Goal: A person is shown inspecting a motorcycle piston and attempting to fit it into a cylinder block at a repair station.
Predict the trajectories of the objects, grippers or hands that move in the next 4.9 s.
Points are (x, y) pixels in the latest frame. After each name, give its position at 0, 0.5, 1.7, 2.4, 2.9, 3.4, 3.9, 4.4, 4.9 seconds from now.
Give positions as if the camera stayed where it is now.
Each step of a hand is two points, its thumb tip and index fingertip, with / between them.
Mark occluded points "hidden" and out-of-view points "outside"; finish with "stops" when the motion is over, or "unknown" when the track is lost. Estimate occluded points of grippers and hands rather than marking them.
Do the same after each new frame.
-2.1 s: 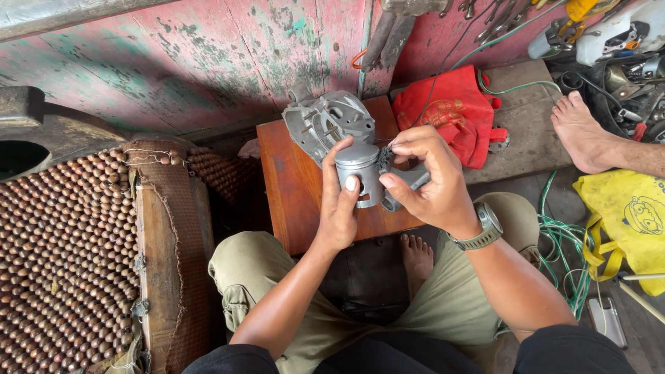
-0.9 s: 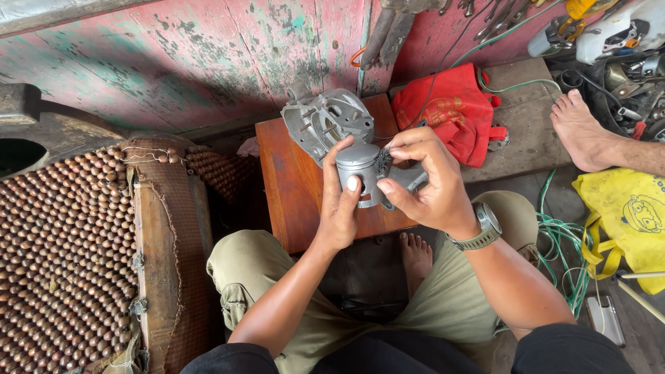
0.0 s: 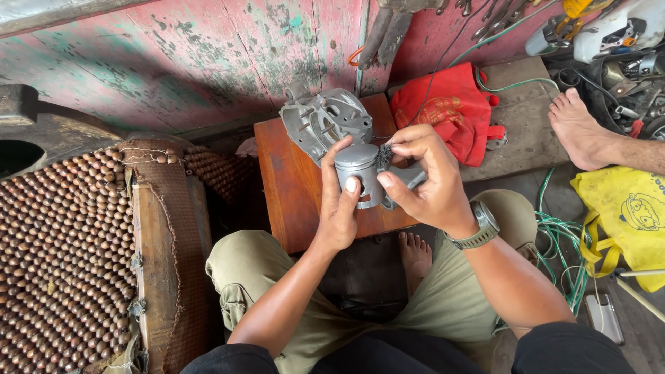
right hand: (379, 173)/(394, 153) (384, 172)/(396, 152) (381, 175)/(393, 154) (384, 180)/(397, 157) (386, 175)/(397, 154) (383, 184)/(397, 159) (382, 182)/(396, 157) (387, 176)/(401, 155) (381, 189)/(395, 162)

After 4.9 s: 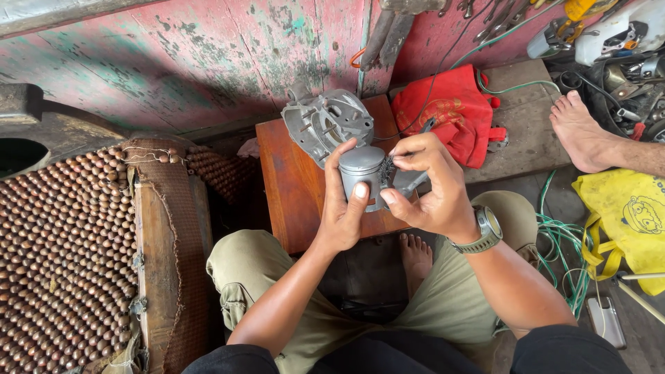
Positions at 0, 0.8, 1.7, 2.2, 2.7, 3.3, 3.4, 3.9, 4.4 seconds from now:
right hand: (381, 188)/(395, 162) (381, 185)/(395, 161) (389, 177)/(402, 156) (381, 191)/(395, 164) (381, 185)/(396, 162) (380, 187)/(395, 164) (382, 182)/(397, 159) (387, 179)/(400, 158) (379, 189)/(394, 166)

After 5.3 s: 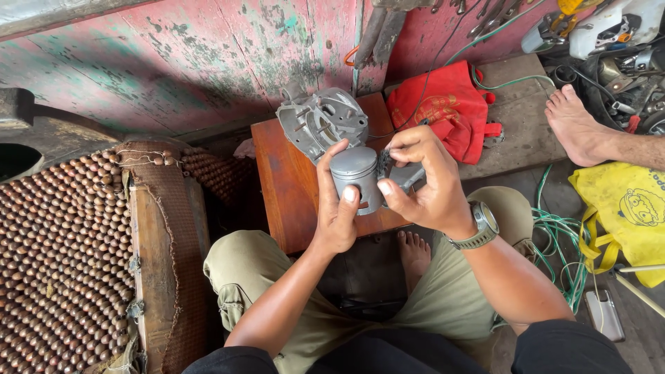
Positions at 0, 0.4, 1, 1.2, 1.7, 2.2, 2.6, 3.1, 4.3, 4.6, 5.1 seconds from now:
right hand: (380, 179)/(393, 159) (378, 183)/(391, 160) (379, 179)/(392, 157) (380, 188)/(392, 162) (379, 181)/(392, 159) (379, 184)/(394, 160) (379, 189)/(393, 163) (378, 189)/(392, 163) (382, 183)/(395, 161) (383, 182)/(396, 159) (377, 198)/(393, 169)

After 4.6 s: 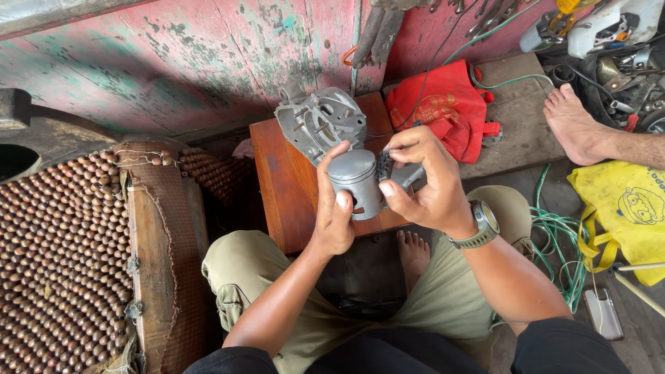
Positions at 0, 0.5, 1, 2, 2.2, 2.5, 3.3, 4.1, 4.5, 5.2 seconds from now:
right hand: (380, 181)/(393, 159) (374, 197)/(390, 169) (381, 182)/(393, 159) (383, 180)/(394, 159) (377, 193)/(391, 165) (377, 195)/(391, 167) (381, 184)/(392, 161) (381, 184)/(391, 160) (382, 192)/(394, 164) (379, 195)/(395, 167)

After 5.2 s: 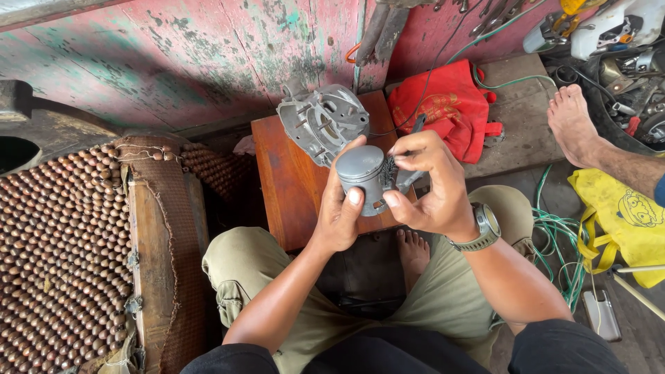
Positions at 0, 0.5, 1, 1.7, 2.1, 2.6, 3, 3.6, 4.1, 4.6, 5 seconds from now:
left hand: (352, 190)/(354, 138) (353, 189)/(354, 140) (350, 190)/(354, 139) (350, 197)/(354, 140) (354, 204)/(354, 140) (360, 199)/(355, 140) (361, 197)/(347, 152) (352, 195)/(352, 152) (345, 191)/(352, 145) (346, 184)/(353, 138) (339, 183)/(349, 137)
right hand: (383, 193)/(399, 164) (386, 175)/(395, 154) (380, 191)/(394, 164) (381, 194)/(395, 166) (383, 186)/(394, 161) (383, 193)/(394, 165) (381, 196)/(394, 167) (384, 194)/(397, 165) (386, 179)/(396, 157) (384, 192)/(397, 163) (381, 184)/(393, 160)

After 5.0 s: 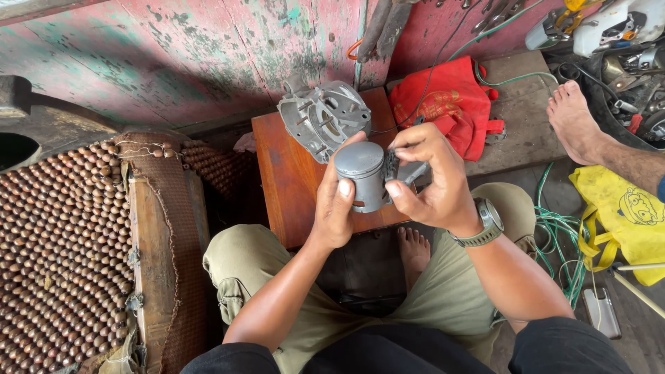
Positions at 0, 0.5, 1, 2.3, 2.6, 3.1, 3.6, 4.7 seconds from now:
left hand: (341, 180)/(352, 134) (342, 180)/(355, 136) (352, 188)/(353, 137) (380, 191)/(341, 125) (377, 193)/(350, 134) (369, 190)/(351, 131) (367, 186)/(347, 142) (367, 183)/(347, 131)

